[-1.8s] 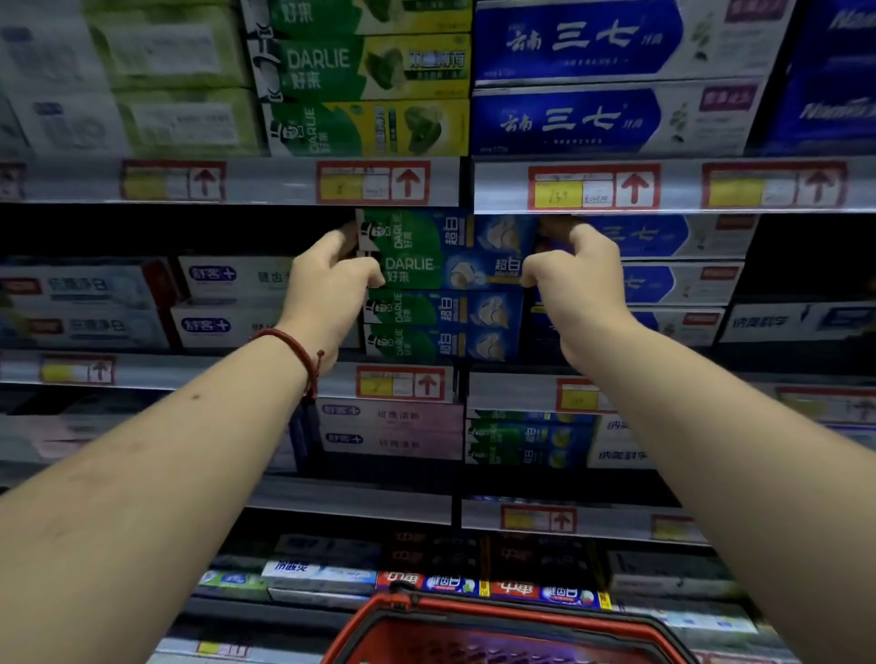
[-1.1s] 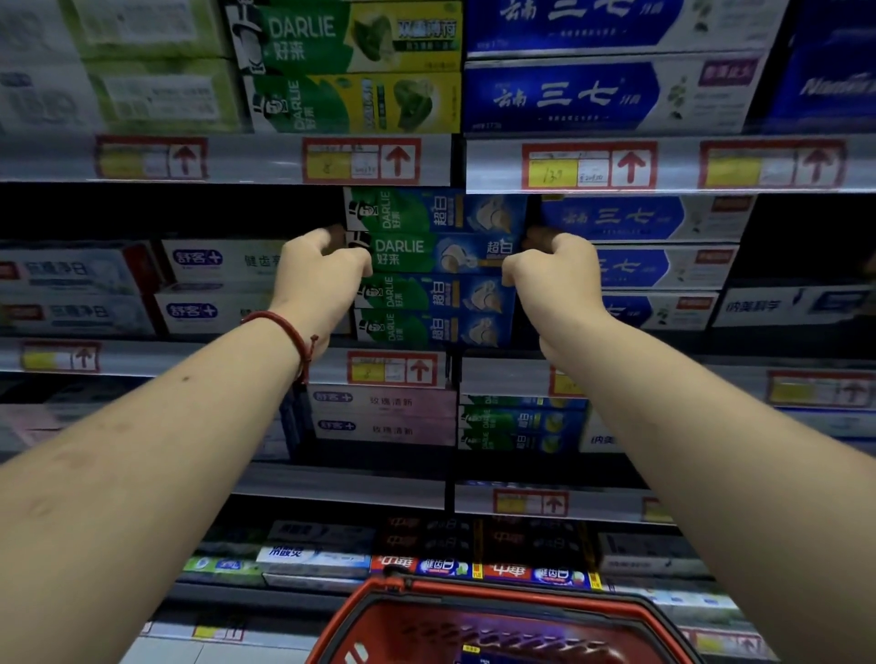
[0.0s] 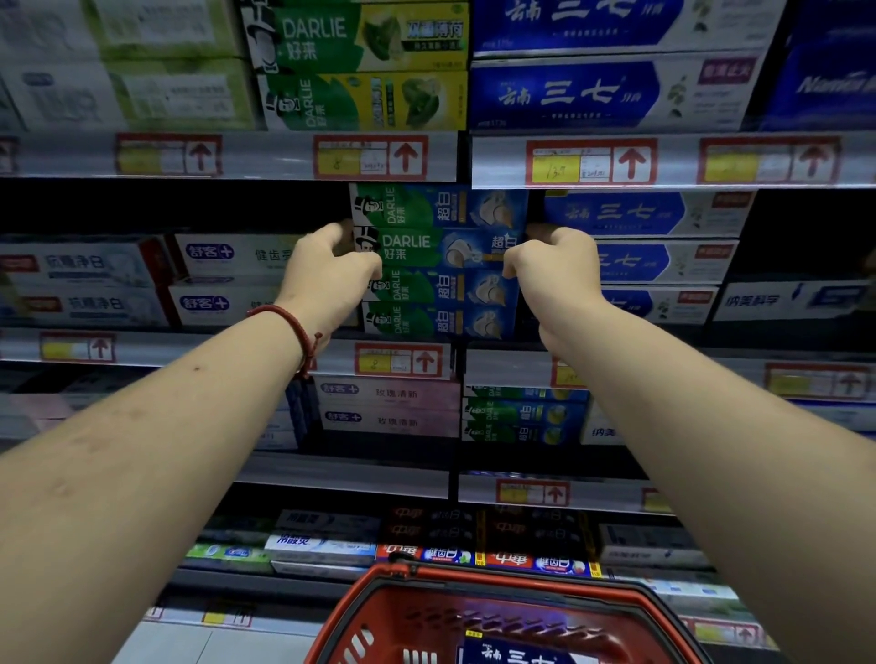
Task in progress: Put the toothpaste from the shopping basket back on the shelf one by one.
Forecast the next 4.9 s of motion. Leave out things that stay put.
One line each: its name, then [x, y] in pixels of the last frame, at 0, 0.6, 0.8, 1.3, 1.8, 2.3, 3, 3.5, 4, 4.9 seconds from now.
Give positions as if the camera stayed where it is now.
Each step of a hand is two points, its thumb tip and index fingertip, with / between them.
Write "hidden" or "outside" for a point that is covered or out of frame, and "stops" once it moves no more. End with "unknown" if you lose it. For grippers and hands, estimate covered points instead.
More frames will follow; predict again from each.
blue and white Sanqi toothpaste box: hidden hidden outside outside outside outside [583, 633] [619, 505] [663, 322] [625, 320]
left hand: [379, 263]/[360, 238] [429, 376]/[412, 319] [458, 459]/[441, 396] [518, 662]/[505, 585] outside outside outside/[481, 581] [515, 541]/[500, 485] [558, 352]/[586, 320] [558, 343]/[549, 314]
right hand: [517, 268]/[530, 254] [498, 377]/[507, 302] [510, 467]/[515, 381] [547, 658]/[542, 560] outside outside [641, 661]/[658, 574] [714, 508]/[757, 487] [798, 312]/[791, 306] [727, 349]/[732, 324]

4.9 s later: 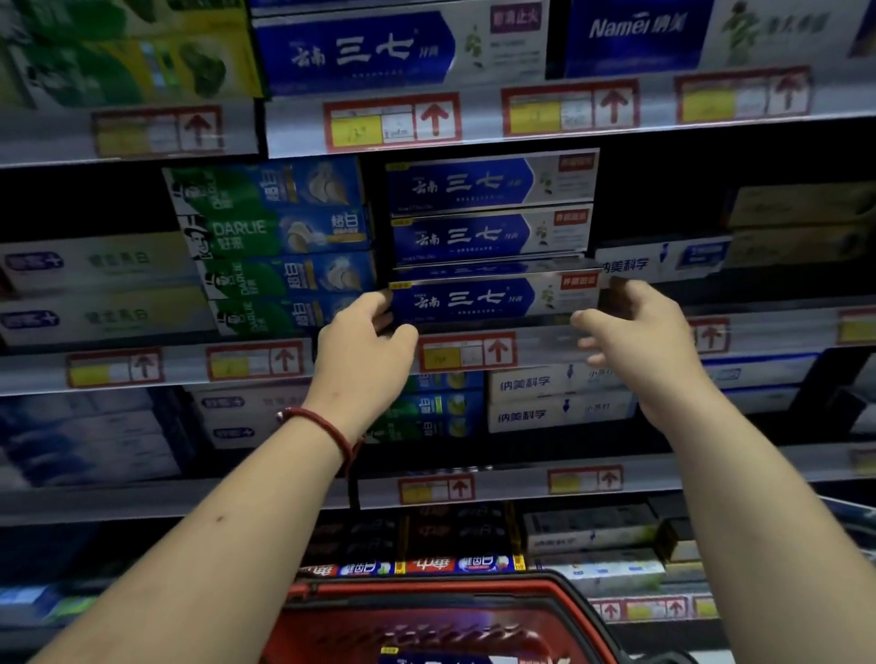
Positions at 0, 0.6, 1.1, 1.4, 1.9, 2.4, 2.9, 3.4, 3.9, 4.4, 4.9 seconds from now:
blue and white Sanqi toothpaste box: [463, 657] [463, 657] [463, 657] outside [444, 650] [430, 612] [430, 487] [457, 352] [507, 242] stops
left hand: [406, 321]/[401, 292] [400, 553]/[388, 486] outside/[376, 637] outside outside/[354, 645] [342, 647]/[345, 634] [326, 548]/[324, 499] [335, 388]/[331, 335] [412, 277]/[421, 238] [409, 287]/[414, 276] [411, 300]/[410, 280]
right hand: [579, 310]/[586, 286] [427, 557]/[424, 470] outside/[505, 639] outside outside/[517, 663] [503, 627]/[514, 622] [522, 480]/[522, 452] [580, 355]/[569, 334] [594, 238]/[613, 214] [578, 274]/[584, 249] [583, 283]/[592, 255]

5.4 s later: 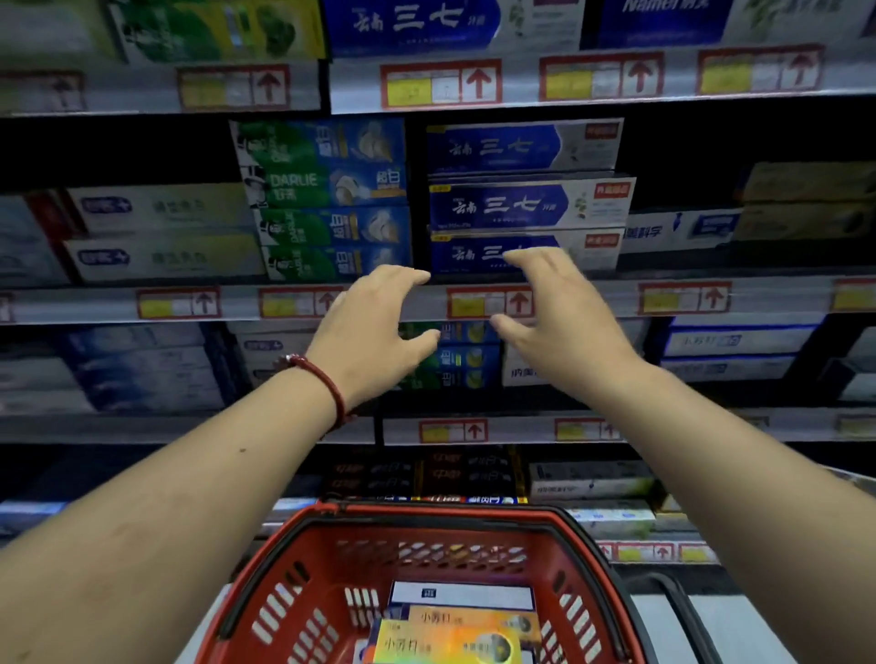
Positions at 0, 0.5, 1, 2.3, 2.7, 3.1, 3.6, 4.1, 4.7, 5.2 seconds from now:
blue and white Sanqi toothpaste box: outside outside outside outside [449, 639] [463, 463] [516, 276] [541, 148] [533, 155] [533, 155]
left hand: [440, 326]/[429, 269] [402, 513]/[394, 443] outside outside [376, 632]/[366, 628] [375, 476]/[373, 450] [423, 293]/[419, 254] [442, 174]/[417, 126] [453, 197]/[442, 181] [461, 228]/[459, 213]
right hand: [492, 311]/[505, 248] [430, 510]/[433, 424] outside outside [506, 629]/[542, 593] [533, 455]/[553, 446] [615, 258]/[628, 232] [643, 142]/[653, 109] [619, 181]/[621, 166] [604, 217]/[625, 195]

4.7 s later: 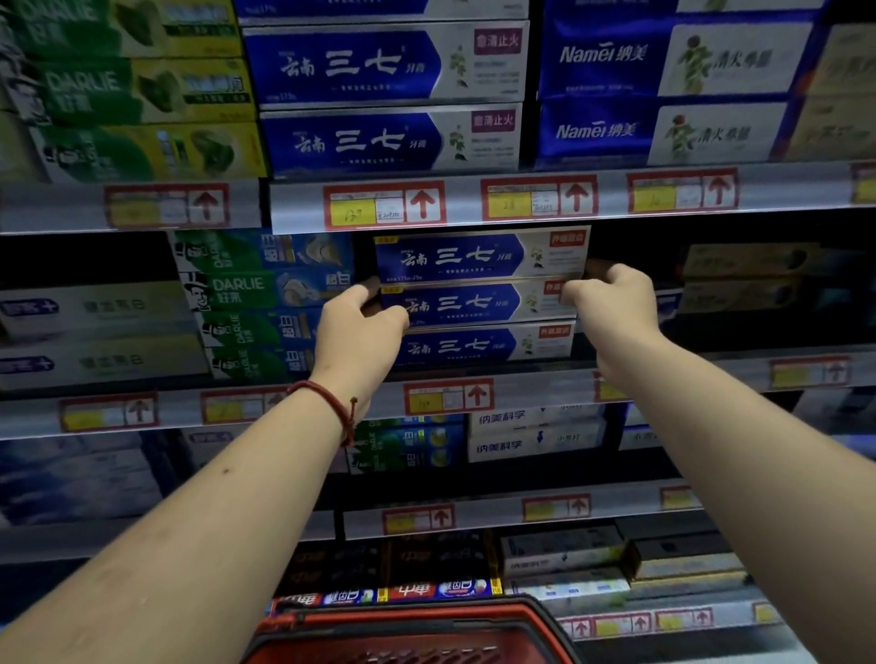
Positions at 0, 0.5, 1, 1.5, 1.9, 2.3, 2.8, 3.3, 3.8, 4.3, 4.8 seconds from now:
orange baking soda toothpaste box: outside outside outside outside outside outside outside outside outside [459, 630] [662, 440]
left hand: [402, 309]/[391, 288] [412, 337]/[408, 328] [413, 342]/[397, 333] [397, 364]/[382, 324] [375, 468]/[360, 403] [363, 639]/[351, 551] outside outside outside [373, 663]/[386, 624] [576, 460]/[576, 422]
right hand: [565, 285]/[567, 271] [554, 318]/[573, 291] [554, 330]/[569, 297] [541, 344]/[563, 309] [430, 467]/[438, 386] [395, 647]/[398, 534] outside outside outside outside/[530, 626] [805, 482]/[763, 434]

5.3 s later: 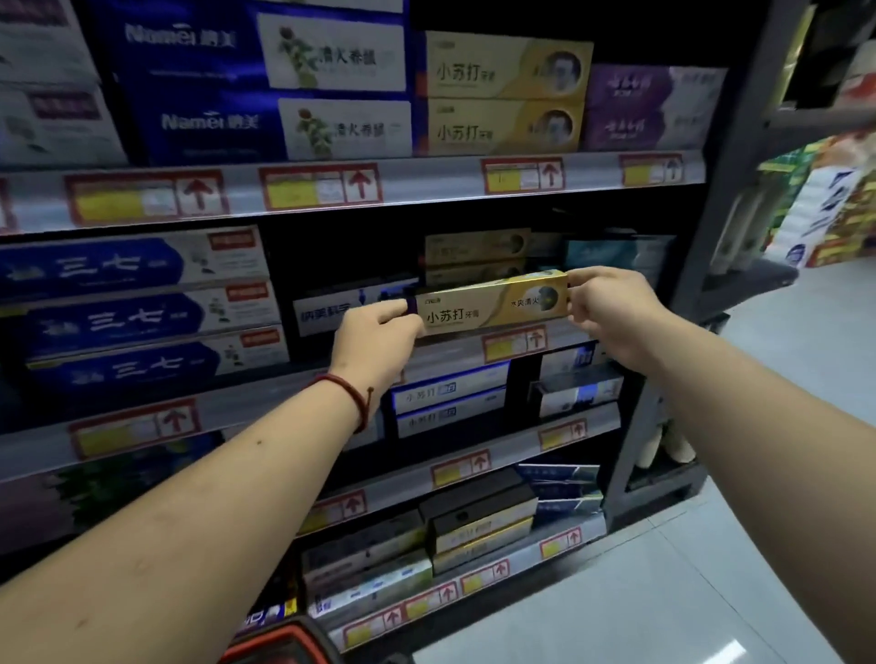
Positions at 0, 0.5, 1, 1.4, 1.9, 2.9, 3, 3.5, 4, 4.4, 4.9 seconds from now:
orange baking soda toothpaste box: [490, 303] [508, 305] stops
orange baking soda toothpaste box: outside outside outside outside outside outside outside outside [152, 649] [249, 492] [409, 358]
left hand: [423, 323]/[415, 300] [443, 311]/[436, 316] [384, 367]/[378, 324] [180, 533]/[179, 465] outside outside outside outside outside [45, 541]/[84, 555] [293, 365]/[309, 387]
right hand: [579, 315]/[555, 284] [580, 307]/[578, 296] [465, 330]/[476, 285] [239, 498]/[271, 414] outside outside outside outside outside/[219, 625] [324, 505]/[340, 435] [487, 367]/[489, 335]

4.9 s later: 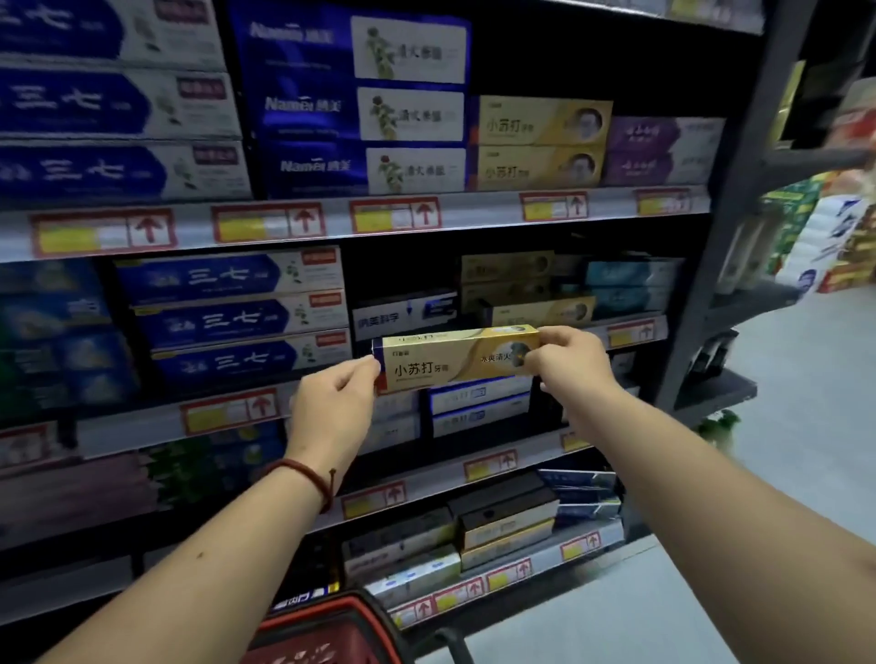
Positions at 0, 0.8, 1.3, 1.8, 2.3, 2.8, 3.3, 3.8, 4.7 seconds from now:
orange baking soda toothpaste box: [457, 356] [535, 280] [538, 289] [538, 285] [538, 285] [538, 285] [538, 285] hidden hidden
left hand: [375, 354]/[390, 370] [477, 296]/[491, 302] [487, 315]/[486, 321] [495, 326]/[498, 327] [457, 339]/[459, 315] [280, 495]/[274, 436] outside/[137, 604] outside outside
right hand: [525, 362]/[526, 336] [600, 288]/[591, 268] [588, 308]/[583, 300] [583, 309]/[584, 303] [537, 320]/[543, 306] [304, 477]/[310, 407] [171, 654]/[191, 563] outside outside

